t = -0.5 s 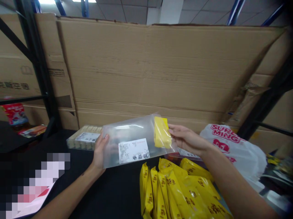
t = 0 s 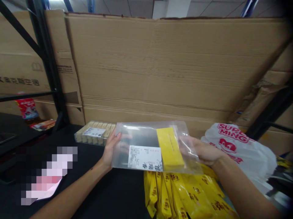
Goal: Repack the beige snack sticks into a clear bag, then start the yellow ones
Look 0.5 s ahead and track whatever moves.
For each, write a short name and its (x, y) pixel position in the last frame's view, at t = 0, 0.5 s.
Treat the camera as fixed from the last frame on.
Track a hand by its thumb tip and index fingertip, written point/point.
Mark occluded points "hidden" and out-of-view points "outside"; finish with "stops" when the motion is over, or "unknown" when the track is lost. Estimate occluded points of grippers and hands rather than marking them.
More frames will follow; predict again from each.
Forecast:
clear plastic bag with white label: (155, 147) (159, 157)
yellow snack packet: (169, 148) (128, 154)
left hand: (123, 134)/(124, 127) (129, 140)/(128, 127)
right hand: (179, 152)/(167, 145) (135, 150)/(133, 150)

